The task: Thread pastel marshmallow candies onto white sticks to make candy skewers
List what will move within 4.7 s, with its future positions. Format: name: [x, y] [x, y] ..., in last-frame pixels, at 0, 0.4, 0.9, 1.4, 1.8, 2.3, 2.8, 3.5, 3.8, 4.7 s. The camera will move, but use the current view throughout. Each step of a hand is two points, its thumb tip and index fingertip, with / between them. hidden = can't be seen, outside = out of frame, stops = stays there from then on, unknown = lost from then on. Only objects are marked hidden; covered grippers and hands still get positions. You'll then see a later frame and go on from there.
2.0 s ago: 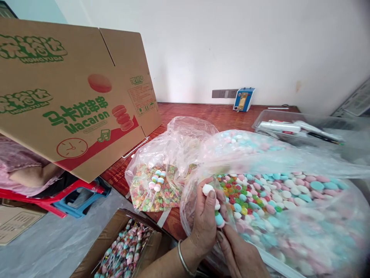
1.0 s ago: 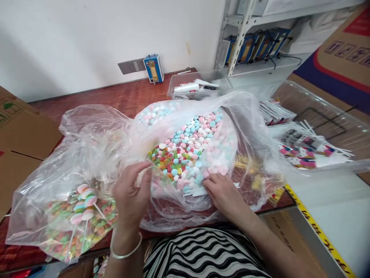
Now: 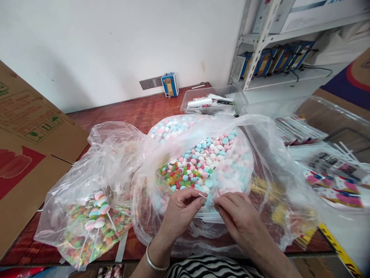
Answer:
white skewer stick: [208, 198] [216, 185] [221, 181] [236, 178] [237, 176] [235, 175] [233, 178] [222, 180] [217, 180] [214, 188]
white and pink marshmallow: hidden hidden hidden hidden hidden [217, 162] [221, 175] [211, 177] [203, 172] [208, 175]
left hand: [206, 199]/[207, 199] [178, 177]/[178, 173] [189, 175]/[192, 175] [207, 172]/[212, 173] [216, 161]/[219, 162] [216, 163]/[222, 162] [220, 175]/[222, 169] [213, 178]/[213, 171] [203, 171]/[202, 164] [210, 176]/[209, 171]
right hand: [219, 204]/[213, 205] [220, 189]/[215, 188] [224, 186]/[221, 189] [239, 182]/[235, 185] [240, 181]/[236, 183] [238, 181]/[233, 183] [225, 177]/[221, 175] [218, 184]/[212, 172] [224, 194]/[214, 178] [219, 197]/[207, 190]

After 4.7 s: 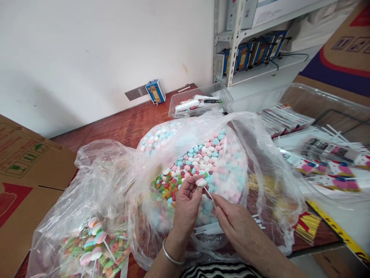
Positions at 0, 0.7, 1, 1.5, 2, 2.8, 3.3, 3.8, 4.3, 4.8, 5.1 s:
white skewer stick: [209, 195] [204, 195] [196, 193] [189, 201] [193, 199] [192, 203] [191, 196] [207, 184] [225, 178] [223, 176] [228, 173]
white and pink marshmallow: [201, 183] [204, 193] [194, 190] [188, 199] [191, 195] [190, 200] [187, 192] [209, 186] [227, 178] [223, 177] [228, 173]
small yellow-green gummy candy: hidden hidden hidden [179, 192] [186, 191] [186, 197] [195, 189] [205, 181] [224, 173] [221, 173] [226, 169]
small orange-red gummy candy: hidden hidden hidden hidden hidden [180, 195] [192, 187] [204, 178] [222, 171] [219, 171] [224, 166]
left hand: [202, 184]/[202, 178] [205, 201]/[206, 188] [173, 191]/[179, 185] [177, 193]/[178, 194] [176, 196]/[180, 194] [181, 196]/[181, 197] [181, 183]/[189, 182] [197, 173]/[203, 172] [198, 159]/[201, 159] [200, 159]/[203, 158] [213, 171]/[209, 164]
right hand: [216, 206]/[203, 199] [206, 196]/[206, 207] [201, 198]/[207, 211] [196, 207]/[197, 214] [199, 205]/[201, 215] [199, 209]/[201, 220] [201, 208]/[193, 204] [215, 193]/[211, 201] [233, 187]/[228, 193] [231, 187]/[227, 194] [229, 185]/[226, 191]

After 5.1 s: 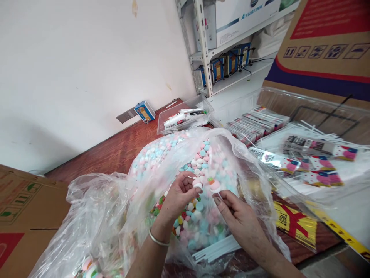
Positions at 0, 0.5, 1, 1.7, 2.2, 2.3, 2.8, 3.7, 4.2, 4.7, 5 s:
white skewer stick: [214, 186] [207, 192] [199, 209] [198, 211] [199, 212] [199, 212] [196, 216] [202, 205] [201, 205] [196, 210] [190, 218]
white and pink marshmallow: [214, 186] [208, 192] [201, 212] [199, 213] [200, 212] [200, 213] [196, 216] [203, 206] [202, 206] [197, 210] [190, 218]
white and pink marshmallow: [198, 186] [197, 199] [182, 193] [185, 194] [189, 198] [191, 200] [186, 207] [194, 196] [192, 196] [188, 200] [180, 209]
small yellow-green gummy candy: [212, 182] [204, 195] [197, 207] [196, 207] [197, 207] [196, 207] [193, 212] [200, 201] [198, 202] [193, 206] [186, 214]
small orange-red gummy candy: [210, 180] [202, 192] [194, 205] [194, 205] [195, 205] [195, 205] [191, 210] [198, 200] [197, 200] [191, 205] [184, 213]
left hand: [200, 187]/[197, 179] [198, 202]/[197, 194] [182, 194]/[182, 187] [189, 196]/[188, 190] [192, 201]/[192, 195] [193, 204]/[194, 196] [177, 197]/[185, 192] [165, 198]/[168, 193] [160, 201]/[165, 199] [162, 199]/[165, 198] [171, 203]/[170, 202]
right hand: [216, 199]/[216, 206] [211, 206]/[209, 211] [207, 222]/[207, 235] [203, 219]/[202, 233] [203, 220]/[201, 232] [203, 220]/[203, 234] [202, 224]/[205, 236] [209, 219]/[215, 231] [209, 219]/[215, 231] [205, 223]/[211, 236] [198, 229]/[206, 244]

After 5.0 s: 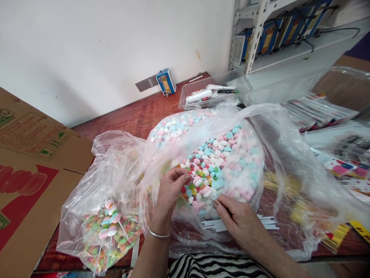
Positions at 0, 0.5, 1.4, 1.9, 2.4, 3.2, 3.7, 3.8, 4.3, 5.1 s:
white skewer stick: [207, 192] [209, 192] [203, 195] [205, 194] [205, 194] [206, 194] [210, 192] [217, 187] [219, 185] [208, 196]
white and pink marshmallow: [207, 192] [209, 192] [204, 195] [206, 194] [205, 194] [207, 194] [211, 192] [218, 187] [219, 185] [208, 196]
white and pink marshmallow: [198, 182] [199, 184] [194, 187] [196, 185] [194, 186] [198, 183] [201, 182] [209, 176] [210, 175] [198, 187]
small yellow-green gummy candy: [203, 188] [206, 189] [200, 192] [202, 191] [201, 191] [204, 190] [207, 188] [215, 183] [216, 181] [204, 192]
small orange-red gummy candy: [202, 186] [204, 188] [198, 191] [200, 189] [199, 189] [202, 188] [206, 186] [213, 181] [214, 179] [203, 191]
small green gummy candy: hidden hidden hidden hidden [182, 180] [192, 177] [196, 177] [205, 172] [206, 170] [193, 183]
left hand: [190, 174]/[189, 174] [189, 179]/[190, 178] [180, 180]/[179, 181] [173, 179]/[174, 178] [181, 180]/[179, 180] [190, 177]/[187, 179] [182, 173]/[182, 171] [175, 173]/[176, 169] [189, 186]/[191, 187] [190, 181]/[187, 181]
right hand: [216, 203]/[221, 217] [219, 201]/[220, 214] [215, 203]/[217, 216] [216, 203]/[218, 216] [214, 203]/[217, 216] [213, 205]/[215, 217] [219, 202]/[221, 215] [224, 199]/[225, 210] [227, 196]/[226, 207] [217, 205]/[221, 219]

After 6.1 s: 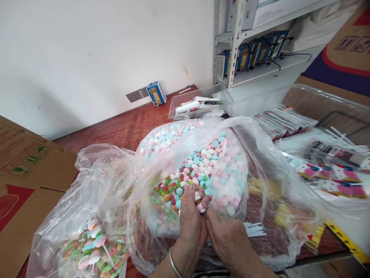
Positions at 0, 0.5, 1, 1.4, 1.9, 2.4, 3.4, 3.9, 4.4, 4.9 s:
white skewer stick: [202, 207] [224, 186] [225, 185] [224, 186] [232, 181] [226, 183] [209, 204] stops
white and pink marshmallow: [202, 207] [224, 187] [226, 186] [224, 186] [232, 181] [227, 184] [212, 207] [209, 207] [209, 206] [208, 205]
white and pink marshmallow: [197, 196] [218, 177] [218, 175] [218, 176] [227, 170] [222, 169] [200, 194] [200, 194] [201, 192] [202, 191]
blue and white marshmallow: hidden hidden hidden hidden [202, 162] [214, 193] [187, 181] [190, 181] [192, 182] [196, 181]
small yellow-green gummy candy: [213, 189] [222, 183] [222, 181] [221, 183] [230, 177] [225, 179] [207, 202] [206, 202] stops
small orange-red gummy candy: [211, 187] [220, 181] [221, 180] [220, 181] [229, 175] [224, 176] [205, 200] [204, 199] stops
small green gummy candy: [204, 179] [214, 172] [215, 171] [214, 172] [223, 165] [219, 164] [196, 189] [197, 188] [198, 188] [199, 186]
small red gummy candy: [203, 177] [213, 170] [214, 169] [212, 170] [222, 164] [218, 162] [194, 186] [195, 186] [196, 186] hidden
left hand: [192, 185]/[199, 193] [199, 161]/[199, 160] [197, 159]/[198, 160] [196, 164]/[198, 165] [202, 164]/[200, 164] [218, 200]/[215, 189] [191, 183]/[186, 178] [193, 183]/[188, 179] [195, 186]/[191, 181] [195, 184]/[193, 181]
right hand: [209, 216]/[206, 220] [228, 195]/[226, 203] [230, 194]/[229, 203] [229, 194]/[227, 204] [232, 189]/[228, 195] [216, 199]/[215, 192] [215, 216]/[215, 229] [212, 217]/[211, 231] [212, 215]/[211, 228] [211, 213]/[208, 223]

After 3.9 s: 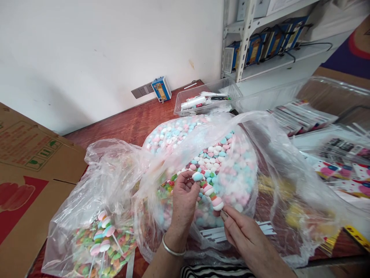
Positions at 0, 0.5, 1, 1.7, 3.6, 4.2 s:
white skewer stick: [216, 201] [216, 201] [215, 199] [214, 206] hidden [109, 231]
white and pink marshmallow: [217, 204] [217, 203] [215, 202] [215, 208] hidden [110, 231]
white and pink marshmallow: [208, 190] [209, 189] [209, 188] [209, 197] hidden [106, 223]
blue and white marshmallow: [198, 177] [199, 178] [204, 177] [202, 184] hidden [102, 216]
left hand: [201, 180]/[195, 175] [202, 183]/[198, 177] [203, 180]/[200, 178] [203, 179]/[207, 186] unknown
right hand: [221, 214]/[219, 227] [221, 212]/[219, 224] [219, 210]/[216, 219] [218, 216]/[211, 204] [225, 217]/[222, 219] [235, 227]/[235, 237]

